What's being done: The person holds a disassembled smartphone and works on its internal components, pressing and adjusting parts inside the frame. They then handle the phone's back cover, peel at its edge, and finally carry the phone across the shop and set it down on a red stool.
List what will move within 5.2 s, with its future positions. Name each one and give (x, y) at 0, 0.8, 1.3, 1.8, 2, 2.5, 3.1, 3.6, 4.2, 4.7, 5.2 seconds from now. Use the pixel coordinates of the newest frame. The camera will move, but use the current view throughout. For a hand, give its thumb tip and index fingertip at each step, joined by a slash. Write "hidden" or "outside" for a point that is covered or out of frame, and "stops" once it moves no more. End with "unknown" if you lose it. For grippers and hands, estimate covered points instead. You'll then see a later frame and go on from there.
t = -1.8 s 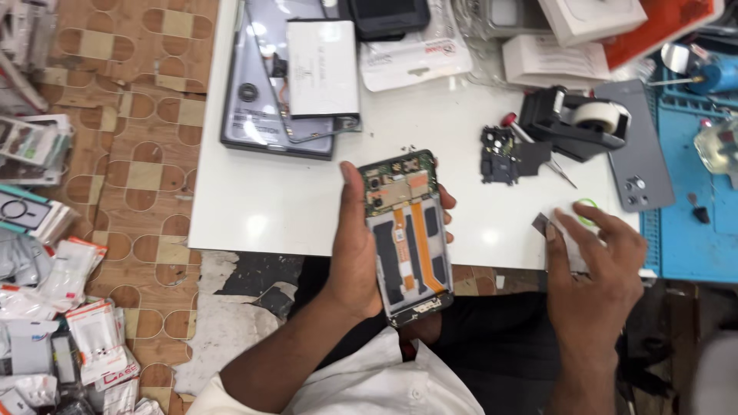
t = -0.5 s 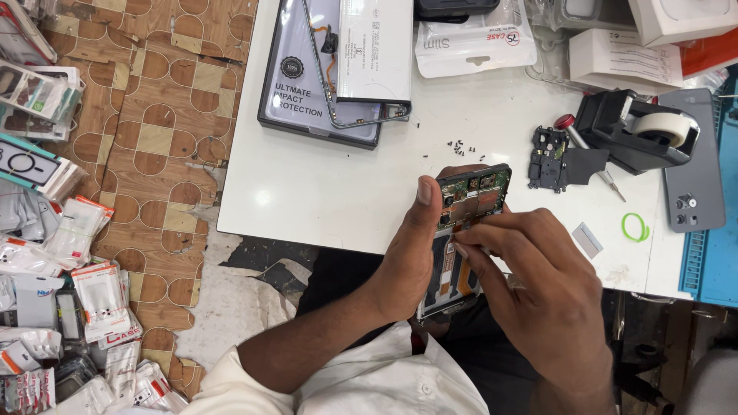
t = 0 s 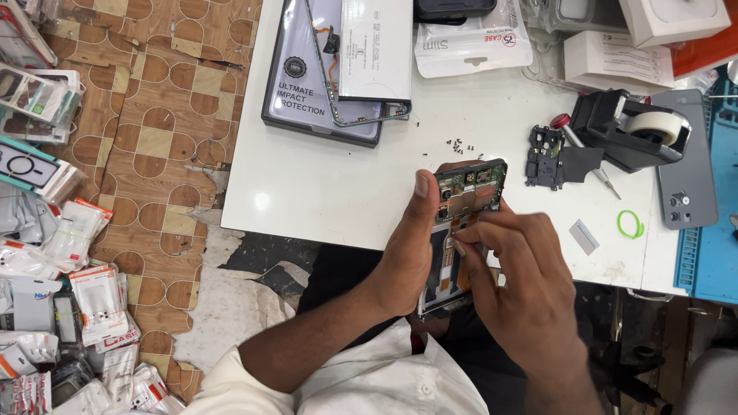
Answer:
disassembled smartphone: (459, 234) (461, 249) (459, 256) (467, 255) (466, 253) (460, 242) (457, 240) (452, 239) (453, 242) (458, 255) (458, 254)
small metal razor blade: (583, 236) (583, 236) (590, 247) (587, 245) (590, 243) (464, 252) (453, 247) (449, 244) (449, 249) (483, 235) (477, 241)
left hand: (414, 176)/(495, 196) (428, 200)/(488, 193) (406, 179)/(500, 204) (414, 182)/(504, 206) (412, 183)/(506, 208) (396, 185)/(492, 207) (399, 191)/(489, 199) (398, 193)/(485, 201) (397, 193)/(487, 198) (408, 183)/(496, 208) (412, 185)/(494, 206)
right hand: (462, 244)/(470, 229) (467, 259)/(472, 240) (592, 249)/(614, 240) (590, 256)/(612, 255) (589, 248)/(608, 245) (471, 266)/(486, 252) (460, 253)/(473, 244) (456, 248)/(468, 241) (461, 253)/(471, 245) (487, 235)/(505, 227) (482, 242)/(498, 233)

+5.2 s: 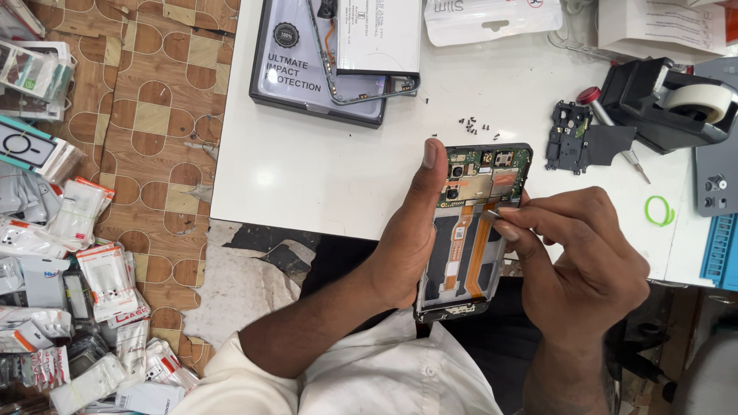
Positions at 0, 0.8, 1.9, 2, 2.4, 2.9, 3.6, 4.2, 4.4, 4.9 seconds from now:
disassembled smartphone: (470, 231) (482, 233) (480, 228) (480, 229) (473, 226) (475, 233) (475, 229) (520, 319) (528, 307) (544, 314)
small metal razor blade: (495, 216) (577, 208) stops
left hand: (419, 150)/(514, 175) (429, 156)/(529, 195) (441, 167)/(516, 189) (443, 165)/(515, 189) (427, 152)/(516, 205) (425, 162)/(517, 192) (427, 161)/(507, 174) (498, 249)/(572, 244) (566, 362)/(572, 328) (560, 339)/(584, 323)
right hand: (499, 217)/(519, 206) (541, 236)/(562, 218) (488, 234)/(496, 218) (491, 230)/(499, 214) (469, 270)/(480, 253) (478, 236)/(485, 219) (478, 244)/(488, 229) (514, 329)/(499, 291) (536, 331)/(512, 302) (557, 349)/(525, 317)

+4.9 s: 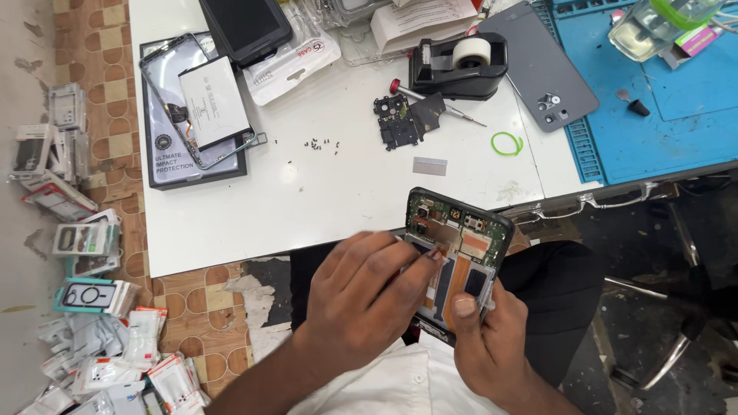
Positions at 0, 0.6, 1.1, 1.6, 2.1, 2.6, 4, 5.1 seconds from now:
disassembled smartphone: (452, 267) (453, 278) (462, 278) (488, 268) (483, 269) (469, 272) (472, 269) (506, 240)
left hand: (432, 280)/(429, 254) (440, 279)/(439, 262) (451, 290)/(444, 281) (464, 289)/(469, 261) (465, 287)/(470, 261) (461, 279)/(453, 255) (451, 284)/(460, 258) (462, 327)/(463, 305)
right hand: (464, 295)/(447, 278) (464, 313)/(450, 288) (481, 293)/(469, 280) (506, 287)/(480, 273) (501, 293)/(477, 280) (482, 293)/(470, 284) (485, 287)/(471, 278) (532, 250)/(506, 233)

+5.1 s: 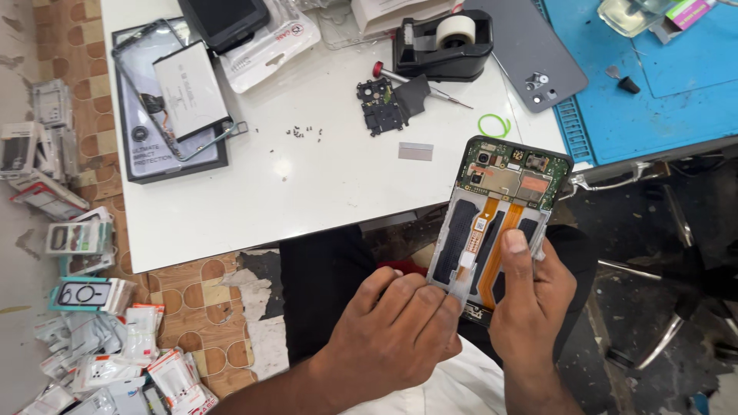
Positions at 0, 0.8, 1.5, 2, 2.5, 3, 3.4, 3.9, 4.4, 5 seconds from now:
disassembled smartphone: (494, 228) (538, 217) (511, 217) (504, 215) (500, 214) (457, 242) (453, 245) (423, 258) (410, 262) (403, 245)
left hand: (449, 320)/(448, 298) (372, 326)/(374, 324) (286, 218)/(273, 215) (279, 227)/(278, 214) (287, 234)/(283, 218) (237, 219)/(233, 210) (124, 216)/(125, 228) (372, 256)/(378, 208) (384, 245)/(384, 223) (381, 237)/(415, 219)
right hand: (519, 239)/(494, 221) (568, 223)/(543, 200) (533, 220)/(509, 205) (526, 218)/(503, 203) (519, 216)/(499, 203) (481, 239)/(455, 226) (477, 242)/(449, 233) (447, 249)/(420, 243) (437, 258)/(416, 256) (415, 239)/(443, 193)

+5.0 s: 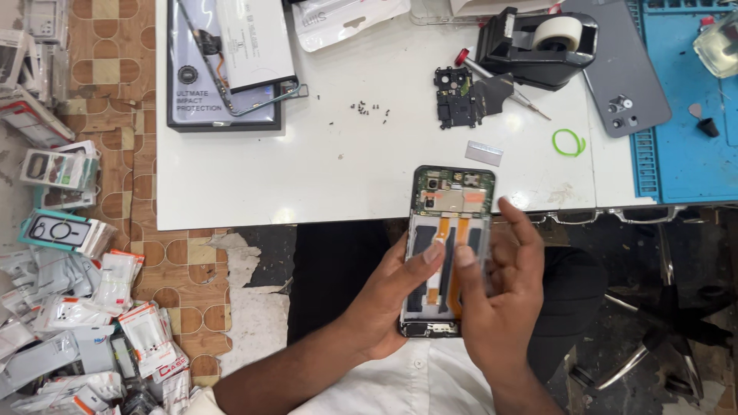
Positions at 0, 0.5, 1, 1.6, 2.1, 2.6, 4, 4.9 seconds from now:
disassembled smartphone: (447, 252) (427, 238) (424, 240) (427, 237) (446, 255) (447, 254) (422, 236) (375, 191)
left hand: (433, 242)/(459, 226) (378, 201)/(464, 211) (375, 202)/(449, 194) (371, 204)/(454, 193) (380, 247)/(449, 233) (385, 254)/(454, 236) (350, 217)/(449, 190) (319, 174)/(403, 153)
right hand: (464, 249)/(497, 206) (443, 289)/(444, 263) (404, 346)/(415, 298) (405, 348)/(422, 301) (435, 289)/(451, 275) (428, 295)/(430, 280) (570, 164)/(585, 148) (520, 170)/(527, 146)

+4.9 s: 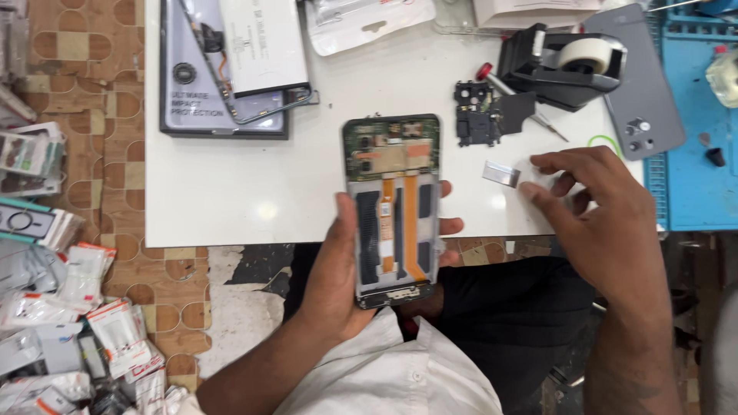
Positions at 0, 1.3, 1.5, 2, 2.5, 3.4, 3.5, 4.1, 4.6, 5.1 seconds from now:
disassembled smartphone: (393, 211) (418, 190) (420, 189) (421, 188) (420, 186) (421, 188) (422, 187) (423, 183) (425, 184) (427, 175)
small metal razor blade: (500, 174) (431, 268) (430, 263) (428, 260) (429, 258) (528, 156) (522, 155) stops
left hand: (337, 193)/(420, 169) (416, 279)/(400, 178) (416, 280)/(405, 180) (415, 281)/(402, 180) (417, 278)/(400, 178) (420, 276)/(402, 174) (418, 278)/(402, 177) (420, 274)/(408, 171) (420, 272)/(408, 171) (423, 262)/(414, 167)
right hand: (534, 190)/(543, 166) (448, 277)/(455, 273) (447, 278)/(451, 268) (448, 272)/(440, 259) (448, 275)/(436, 262) (540, 176)/(537, 166) (533, 186)/(533, 173) (431, 258)/(419, 228) (439, 246)/(420, 226) (427, 217)/(426, 205)

